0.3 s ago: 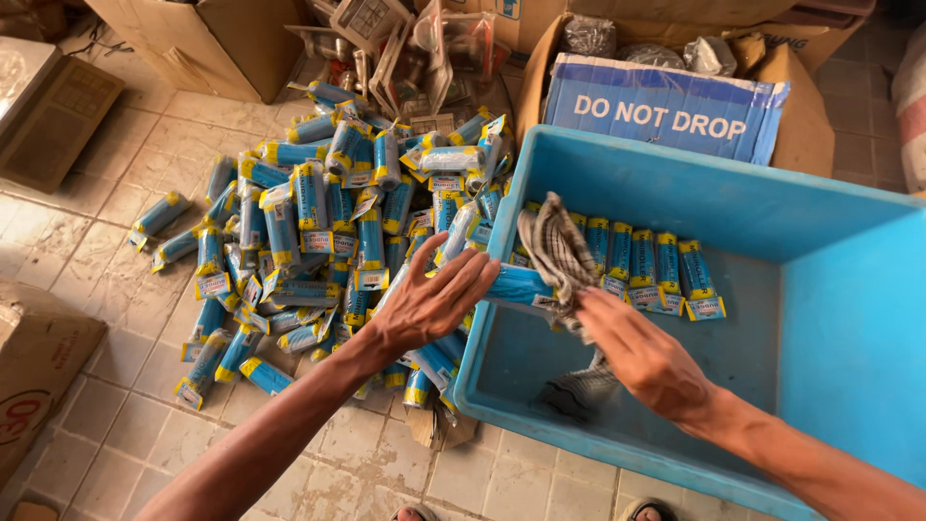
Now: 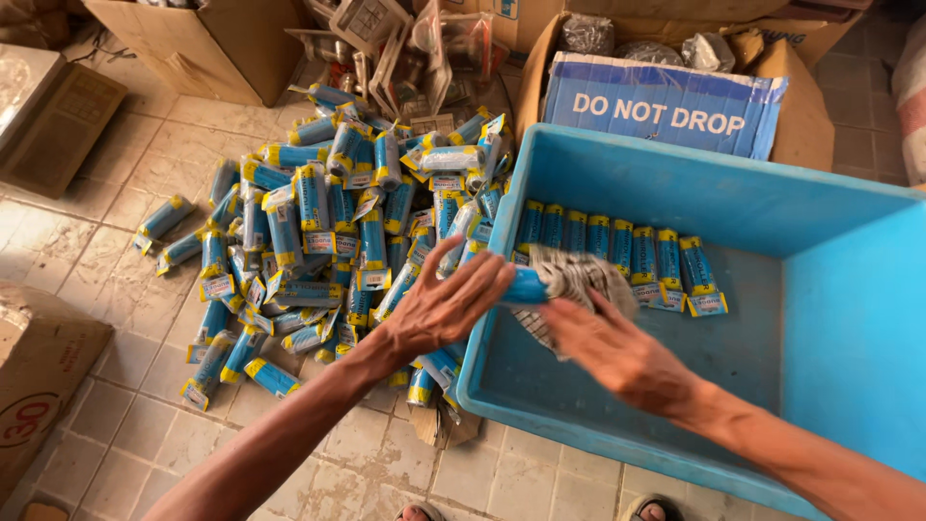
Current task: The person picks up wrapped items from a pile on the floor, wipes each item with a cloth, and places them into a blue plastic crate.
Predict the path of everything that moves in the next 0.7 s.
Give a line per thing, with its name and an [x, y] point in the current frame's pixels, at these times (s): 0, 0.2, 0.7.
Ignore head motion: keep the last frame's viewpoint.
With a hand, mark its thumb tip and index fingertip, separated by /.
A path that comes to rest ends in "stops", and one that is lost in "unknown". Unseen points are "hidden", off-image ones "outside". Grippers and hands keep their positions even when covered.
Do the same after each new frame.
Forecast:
blue and yellow wrapped packet: [524, 285] [538, 296] [478, 263]
grey striped cloth: [576, 287] [580, 279] [606, 335]
left hand: [485, 283]/[516, 272] [487, 291]/[510, 281] [412, 255]/[442, 242]
right hand: [567, 345]/[545, 329] [609, 304]/[583, 275] [661, 341]/[634, 307]

